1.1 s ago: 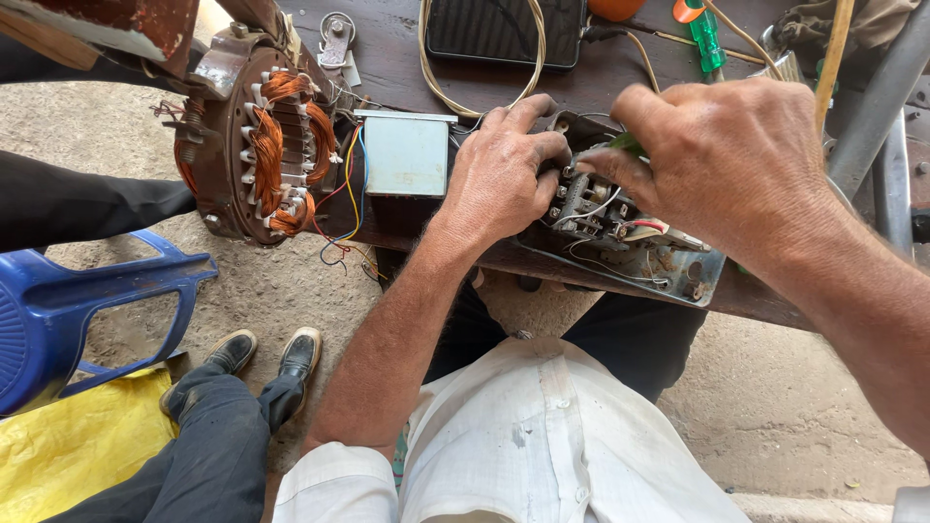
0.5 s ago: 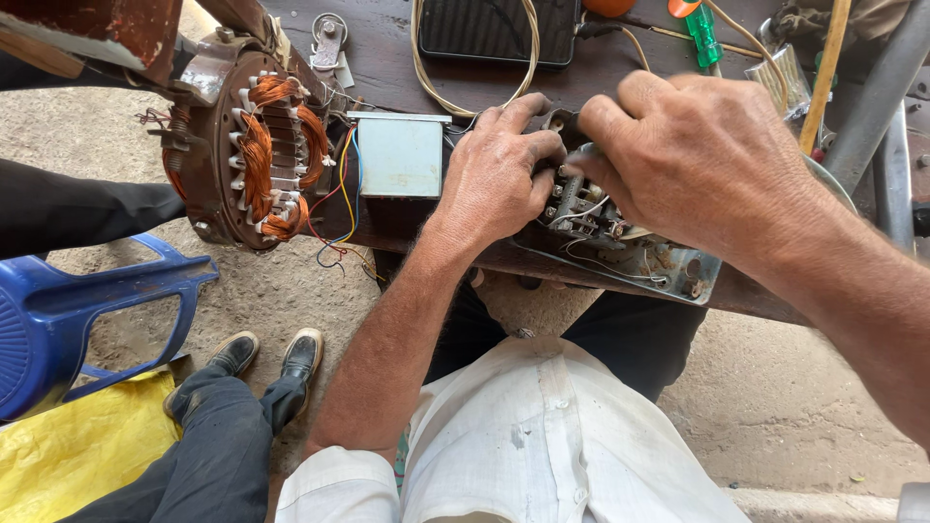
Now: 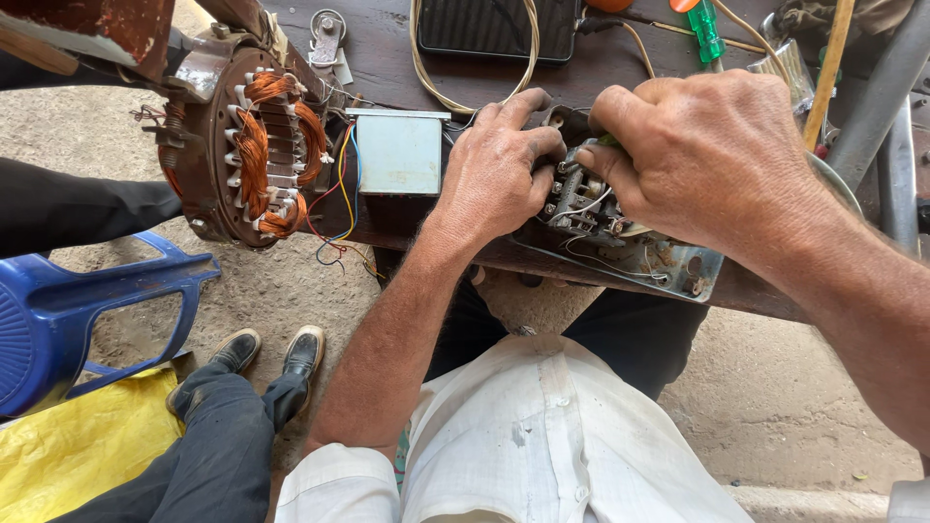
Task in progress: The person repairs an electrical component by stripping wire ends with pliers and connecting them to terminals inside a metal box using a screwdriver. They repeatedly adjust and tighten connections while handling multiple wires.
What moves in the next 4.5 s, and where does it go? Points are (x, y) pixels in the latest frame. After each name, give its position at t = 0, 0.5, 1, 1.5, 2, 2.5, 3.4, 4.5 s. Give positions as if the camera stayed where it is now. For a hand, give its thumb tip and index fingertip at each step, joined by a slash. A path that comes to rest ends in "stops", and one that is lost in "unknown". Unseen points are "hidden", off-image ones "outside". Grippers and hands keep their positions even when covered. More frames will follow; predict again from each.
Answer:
green-handled screwdriver: (604, 142) (654, 122) (821, 155) (827, 179) (767, 171) (743, 191) (773, 205) (773, 205)
beige twisted cable: (472, 112) (472, 112) (472, 112) (472, 112) (472, 112) (472, 112) (507, 104) (590, 343)
left hand: (550, 168)/(555, 155) (550, 168)/(555, 152) (544, 160)/(555, 130) (502, 204)/(510, 169) (517, 233)/(495, 188) (469, 228)/(462, 216) outside (533, 320)/(540, 320)
right hand: (589, 153)/(619, 128) (614, 128)/(653, 113) (851, 198)/(853, 178) (832, 207)/(850, 197) (766, 219)/(790, 199) (724, 208)/(751, 192) (740, 290)/(755, 287) (705, 305)/(685, 261)

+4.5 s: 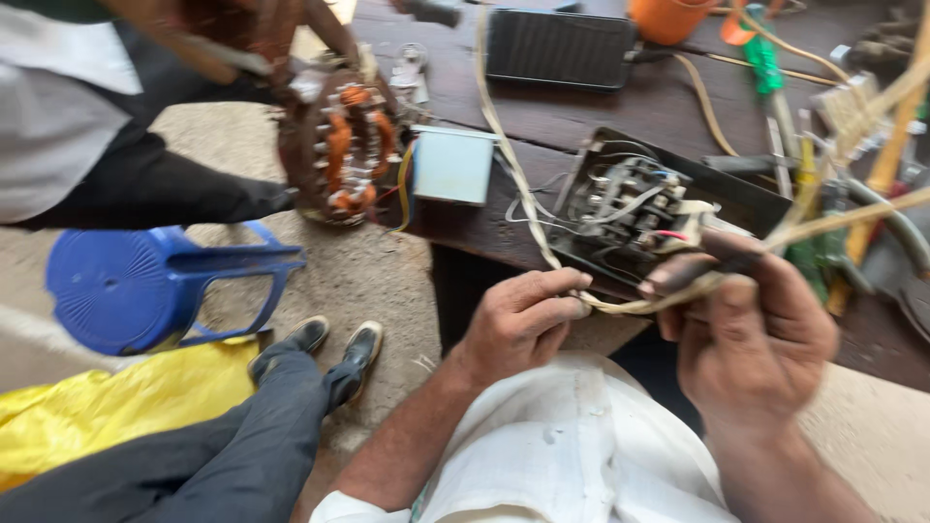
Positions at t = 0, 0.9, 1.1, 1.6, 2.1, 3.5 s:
beige twisted cable: (610, 307) (599, 327) (595, 323) (606, 302) (576, 253) (557, 102)
bunch of red, blue and yellow wires: (401, 196) (409, 245) (429, 246) (411, 214) (446, 223) (435, 183)
left hand: (569, 310)/(574, 308) (437, 274)/(397, 250) (460, 279)/(468, 256) (459, 241)/(454, 228) (510, 281)/(494, 212) (478, 255)/(460, 218)
right hand: (737, 293)/(719, 251) (730, 343)/(697, 326) (754, 350)/(721, 329) (813, 355)/(789, 330) (756, 118)/(707, 85) outside

